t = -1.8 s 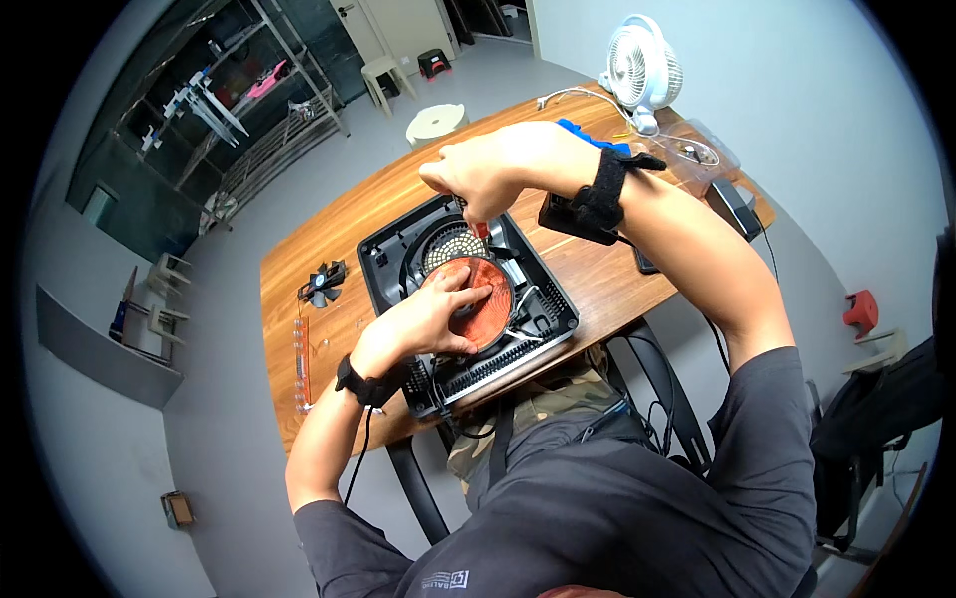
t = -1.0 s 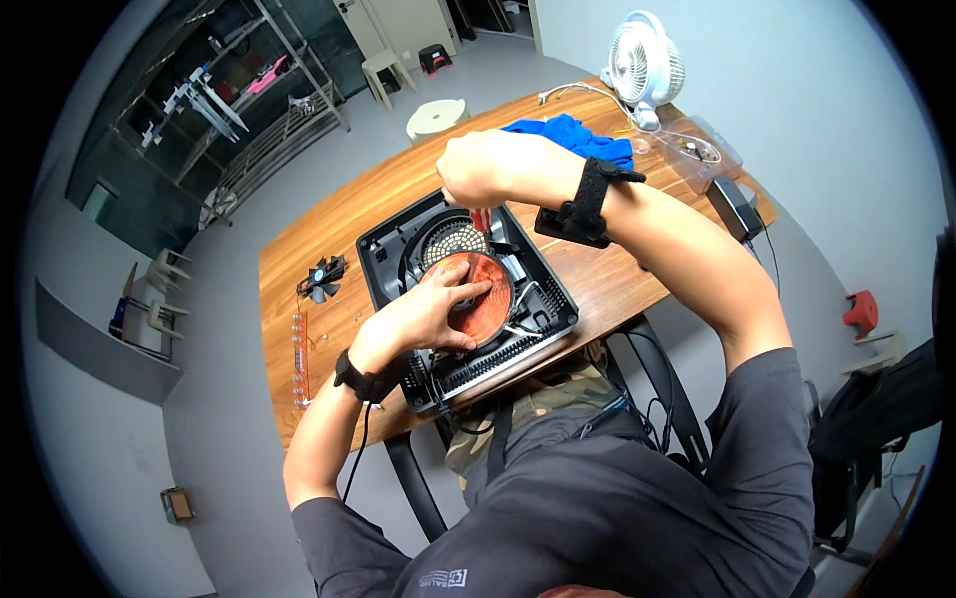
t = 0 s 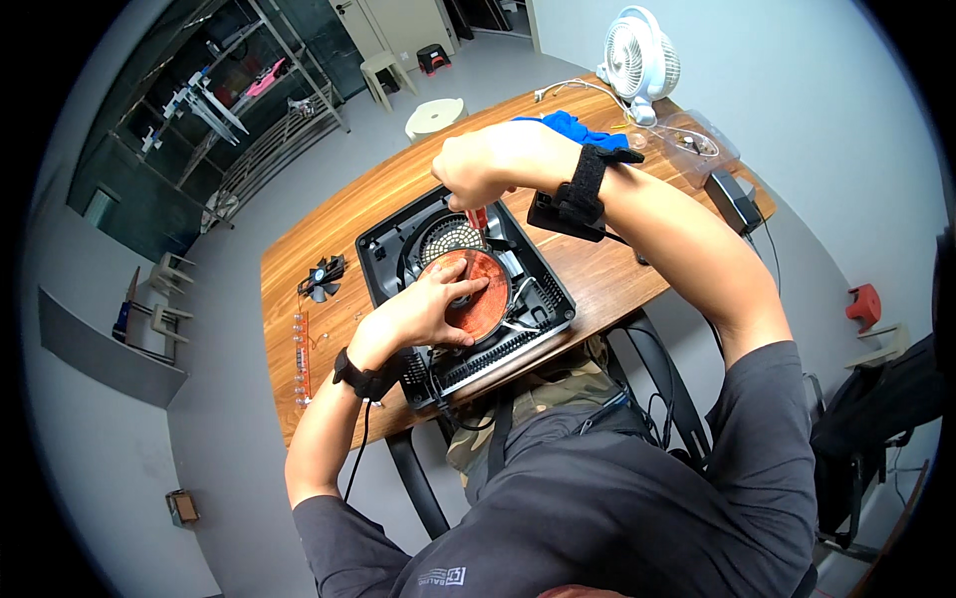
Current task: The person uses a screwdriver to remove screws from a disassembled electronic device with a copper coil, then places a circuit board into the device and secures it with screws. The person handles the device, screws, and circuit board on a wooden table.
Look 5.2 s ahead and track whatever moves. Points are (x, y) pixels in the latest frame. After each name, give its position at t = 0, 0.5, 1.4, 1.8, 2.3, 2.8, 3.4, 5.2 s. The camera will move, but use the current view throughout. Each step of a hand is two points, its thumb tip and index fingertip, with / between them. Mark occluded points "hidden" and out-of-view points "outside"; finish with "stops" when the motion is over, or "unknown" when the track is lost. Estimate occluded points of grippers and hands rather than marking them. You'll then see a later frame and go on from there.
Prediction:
red-handled screwdriver: (476, 217) (468, 201) (499, 192) (495, 196) (481, 183) (557, 190) (572, 208) (559, 213)
left hand: (467, 346)/(485, 280) (466, 346)/(483, 278) (479, 343)/(492, 274) (476, 307)/(473, 266) (485, 224)/(484, 198) (467, 246)/(470, 230) (381, 295)/(380, 281) (403, 319)/(396, 287)
right hand: (462, 201)/(478, 187) (458, 190)/(474, 168) (495, 184)/(509, 158) (495, 186)/(509, 165) (492, 185)/(509, 180) (557, 198)/(572, 201) (567, 217)/(581, 206) (529, 226)/(530, 211)

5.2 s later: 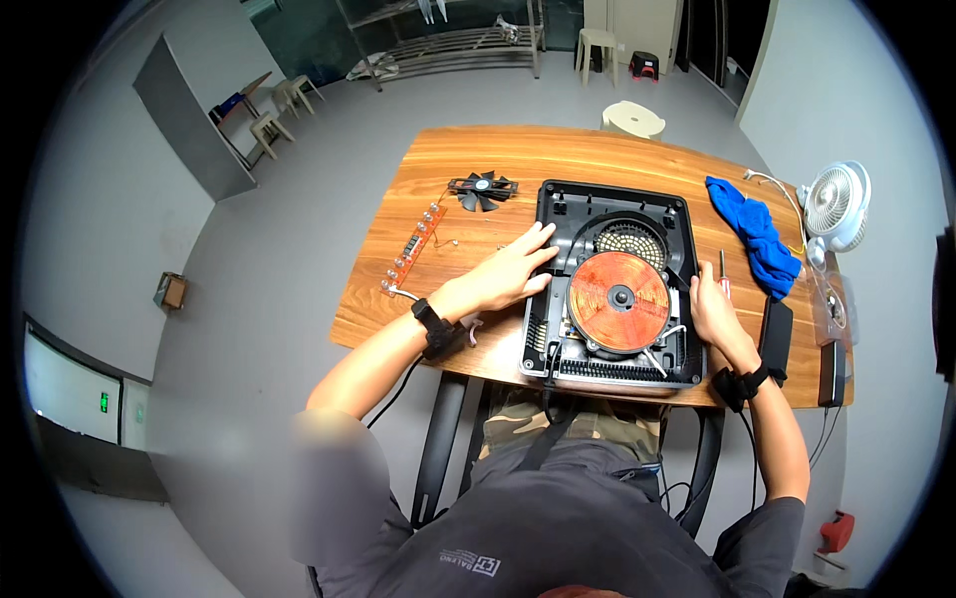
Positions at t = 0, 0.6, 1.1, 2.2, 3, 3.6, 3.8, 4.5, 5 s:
black cooling fan: (482, 190) (482, 190) (482, 190) (482, 190) (496, 168) (629, 207) (633, 228) (637, 241) (635, 241)
orange circuit board strip with white cable: (414, 247) (414, 247) (424, 235) (405, 247) (449, 237) stops
left hand: (545, 281)/(554, 248) (504, 241)/(509, 220) (429, 232)/(429, 209) (418, 208)/(417, 197) (476, 170)/(483, 155) (604, 215)/(612, 191) (611, 234)/(617, 211) (618, 247)/(621, 232) (590, 245)/(598, 229)
right hand: (693, 281)/(699, 269) (691, 282)/(696, 269) (691, 282)/(696, 267) (688, 282)/(694, 269) (685, 286)/(692, 278) (683, 282)/(689, 279) (681, 283)/(689, 281) (682, 283)/(690, 280) (685, 257)/(687, 241)

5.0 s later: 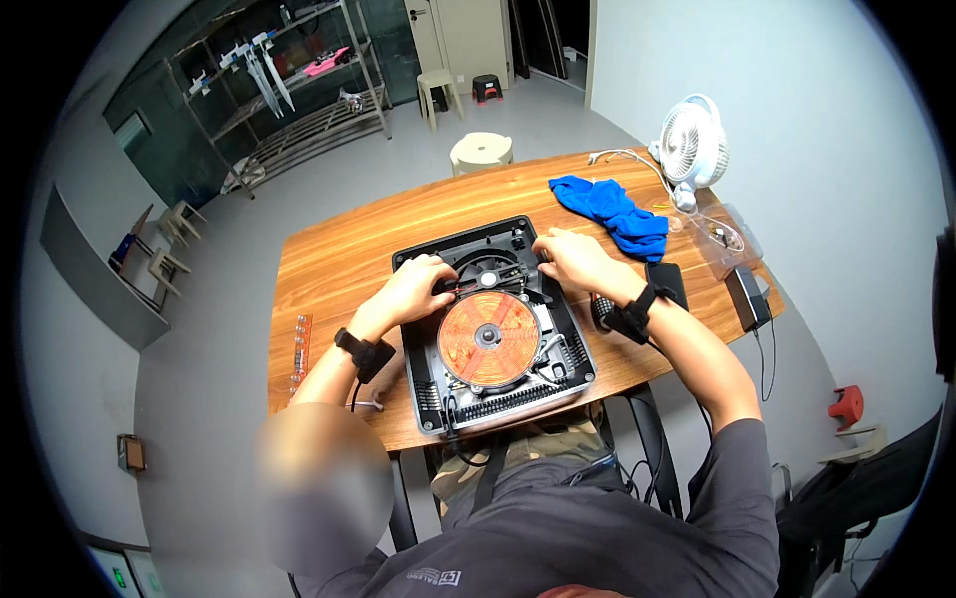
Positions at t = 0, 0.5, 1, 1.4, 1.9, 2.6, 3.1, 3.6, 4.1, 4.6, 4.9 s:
left hand: (451, 296)/(453, 279) (435, 306)/(436, 282) (446, 300)/(446, 281) (446, 302)/(447, 284) (422, 306)/(425, 297) (417, 327)/(417, 321) (421, 332)/(419, 330) (423, 338)/(419, 332) (424, 342)/(422, 334) (419, 347)/(425, 330) (421, 346)/(418, 333)

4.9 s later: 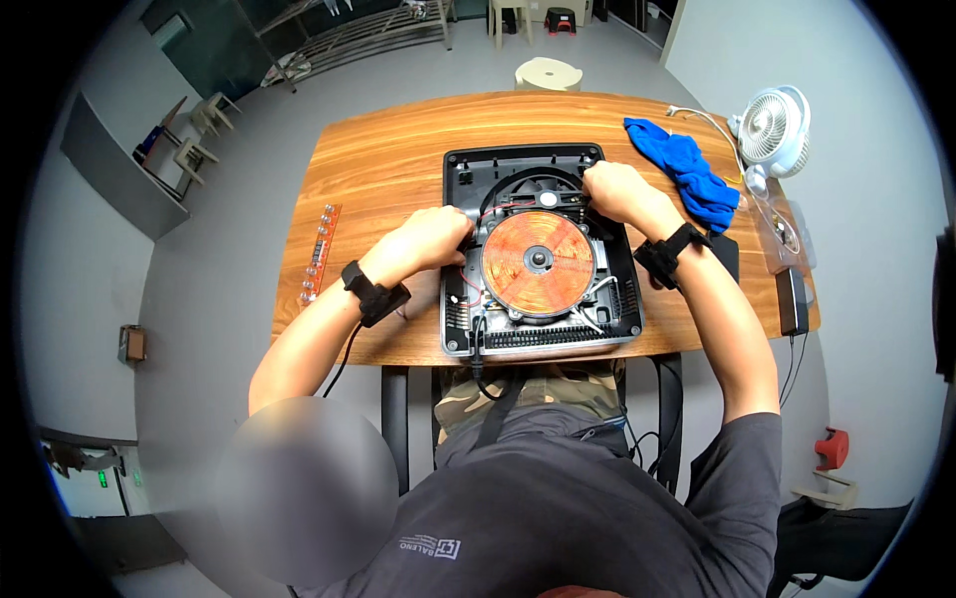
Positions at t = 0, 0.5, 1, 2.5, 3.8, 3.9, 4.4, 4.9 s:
left hand: (458, 257)/(457, 242) (456, 303)/(455, 293) (468, 288)/(464, 276) (466, 277)/(477, 264) (475, 278)/(504, 217) stops

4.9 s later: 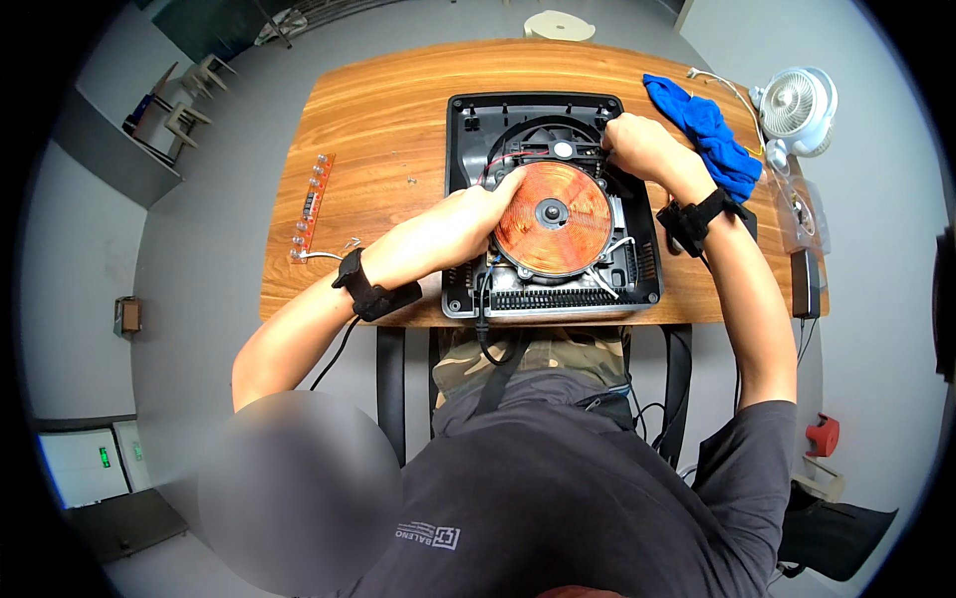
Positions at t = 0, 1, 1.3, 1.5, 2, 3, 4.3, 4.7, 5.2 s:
left hand: (486, 227)/(521, 166) (487, 225)/(514, 157) (481, 231)/(498, 158) (480, 233)/(496, 166) (482, 226)/(507, 156) (484, 232)/(490, 168) (483, 235)/(488, 158) stops

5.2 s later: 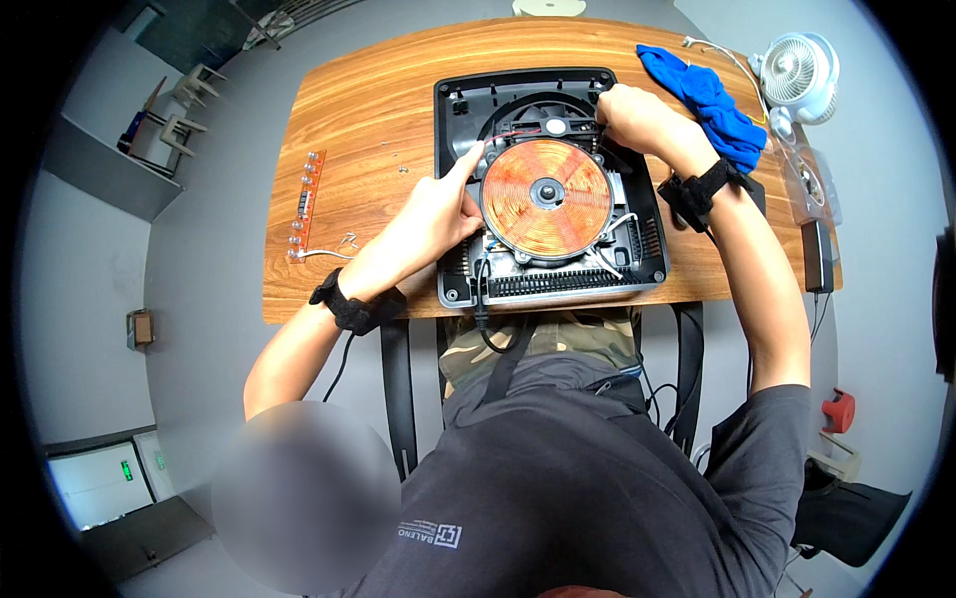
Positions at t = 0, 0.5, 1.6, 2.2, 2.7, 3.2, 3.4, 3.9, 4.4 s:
left hand: (477, 221)/(481, 143) (475, 218)/(490, 142) (476, 215)/(481, 146) (476, 215)/(490, 147) (474, 219)/(476, 181) (472, 222)/(476, 185) (471, 221)/(474, 178) (476, 224)/(479, 173) (475, 233)/(491, 185)

